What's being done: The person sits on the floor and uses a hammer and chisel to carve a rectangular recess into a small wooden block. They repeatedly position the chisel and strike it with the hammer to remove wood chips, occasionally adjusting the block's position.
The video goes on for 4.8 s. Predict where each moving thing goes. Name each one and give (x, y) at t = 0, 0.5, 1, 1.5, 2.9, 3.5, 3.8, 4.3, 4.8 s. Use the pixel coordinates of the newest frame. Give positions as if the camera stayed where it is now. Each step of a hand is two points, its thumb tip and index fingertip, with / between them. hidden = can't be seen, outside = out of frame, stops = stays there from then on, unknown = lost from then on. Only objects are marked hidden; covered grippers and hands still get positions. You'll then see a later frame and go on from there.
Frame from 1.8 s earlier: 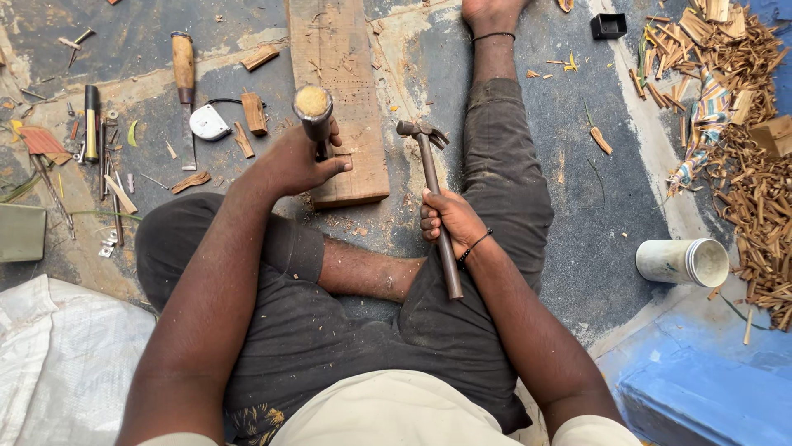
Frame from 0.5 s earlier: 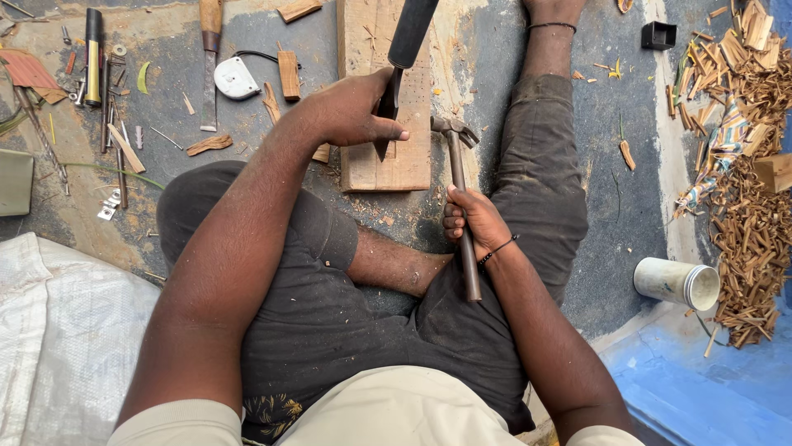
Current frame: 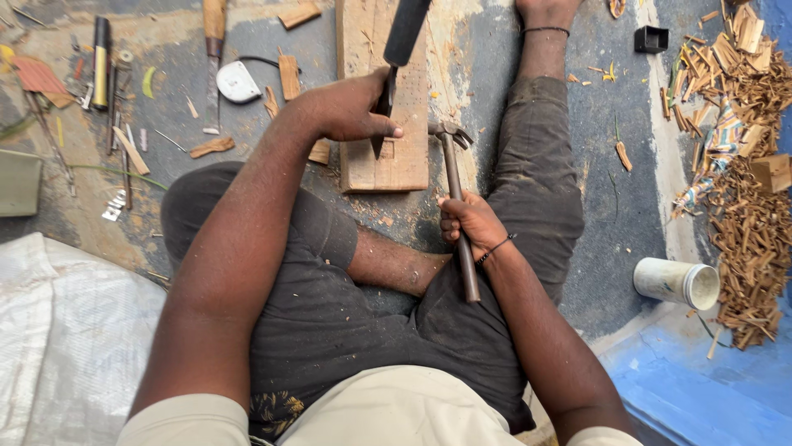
claw hammer with metal handle: (457, 198) (602, 63) (541, 135) (502, 180) (450, 206) (448, 204) (446, 206) (652, 100) (644, 36)
black-handled chisel: (396, 62) (397, 82) (388, 77) (348, 14) (398, 47) (401, 47) (401, 50) (422, 61) (422, 67)
left hand: (400, 136)/(384, 75) (391, 145)/(393, 85) (387, 146)/(377, 104) (383, 65)/(361, 49) (409, 122)/(403, 73) (410, 122)/(405, 75) (412, 123)/(406, 75) (425, 139)/(416, 76) (423, 139)/(415, 82)
right hand: (440, 201)/(449, 200) (559, 114)/(563, 117) (644, 26)/(646, 38) (482, 188)/(485, 194) (437, 212)/(438, 212) (435, 213)/(434, 210) (436, 214)/(430, 202) (616, 139)/(599, 132) (621, 73)/(649, 66)

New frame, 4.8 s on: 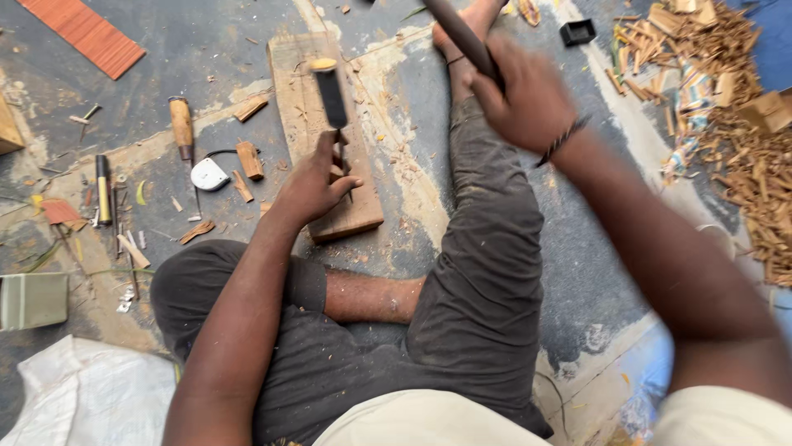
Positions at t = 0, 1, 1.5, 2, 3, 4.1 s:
claw hammer with metal handle: (468, 43) (411, 224) (409, 223) (408, 227) (434, 178) (484, 115)
black-handled chisel: (337, 125) (334, 160) (328, 152) (333, 156) (333, 156) (305, 149)
left hand: (359, 180)/(337, 138) (333, 198)/(332, 176) (333, 193)/(328, 173) (337, 193)/(332, 170) (334, 196)/(331, 171) (305, 181)/(304, 164)
right hand: (466, 75)/(487, 62) (399, 225)/(406, 229) (398, 227)/(403, 230) (396, 229)/(400, 232) (430, 195)/(429, 191) (463, 150)/(472, 153)

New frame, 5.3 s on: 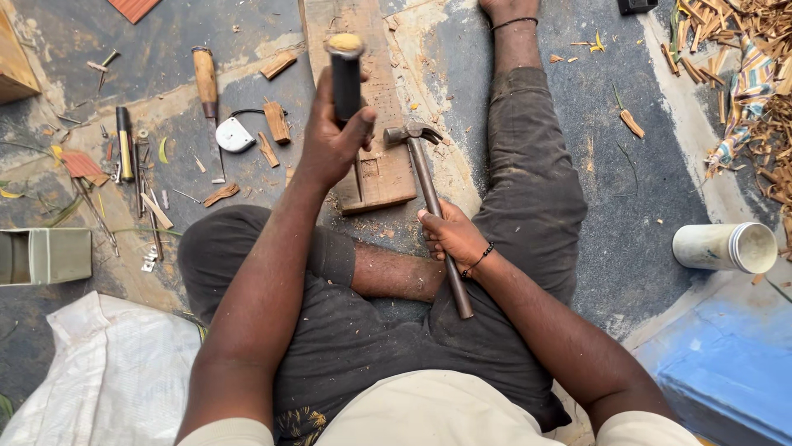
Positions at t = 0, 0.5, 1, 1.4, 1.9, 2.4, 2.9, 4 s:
claw hammer with metal handle: (433, 208) (437, 208) (436, 206) (437, 206) (439, 205) (439, 208) (486, 160) (435, 206)
black-handled chisel: (349, 114) (367, 131) (381, 142) (383, 144) (385, 139) (385, 119) (383, 120) (338, 109)
left hand: (374, 107)/(362, 74) (398, 129)/(381, 121) (414, 137)/(393, 134) (416, 139)/(391, 140) (419, 137)/(395, 137) (416, 117)/(405, 104) (414, 124)/(396, 123) (374, 105)/(350, 97)
right hand: (417, 213)/(423, 213) (422, 212)/(429, 215) (421, 211)/(429, 216) (423, 208)/(430, 214) (424, 208)/(432, 213) (424, 211)/(431, 215) (468, 180)/(473, 185) (422, 211)/(428, 213)

